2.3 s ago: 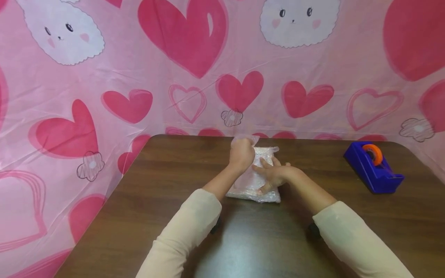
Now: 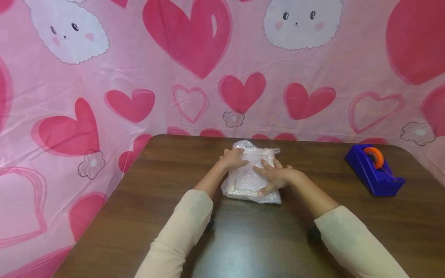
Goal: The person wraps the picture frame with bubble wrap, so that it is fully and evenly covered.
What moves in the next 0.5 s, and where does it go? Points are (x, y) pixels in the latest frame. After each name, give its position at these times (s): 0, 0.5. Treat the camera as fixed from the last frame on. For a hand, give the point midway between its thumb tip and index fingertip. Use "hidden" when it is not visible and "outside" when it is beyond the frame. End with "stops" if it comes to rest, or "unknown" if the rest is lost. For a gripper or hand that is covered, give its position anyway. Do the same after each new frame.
left hand: (247, 156) (252, 166)

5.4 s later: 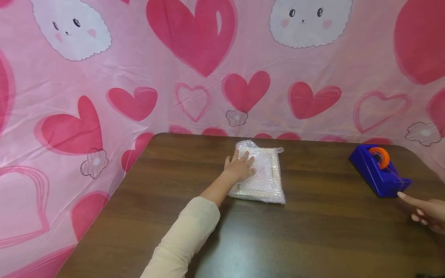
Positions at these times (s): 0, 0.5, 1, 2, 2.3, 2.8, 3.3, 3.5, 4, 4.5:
strip of clear tape: hidden hidden hidden (264, 146) (257, 143) (263, 158) (268, 162) (269, 166) stops

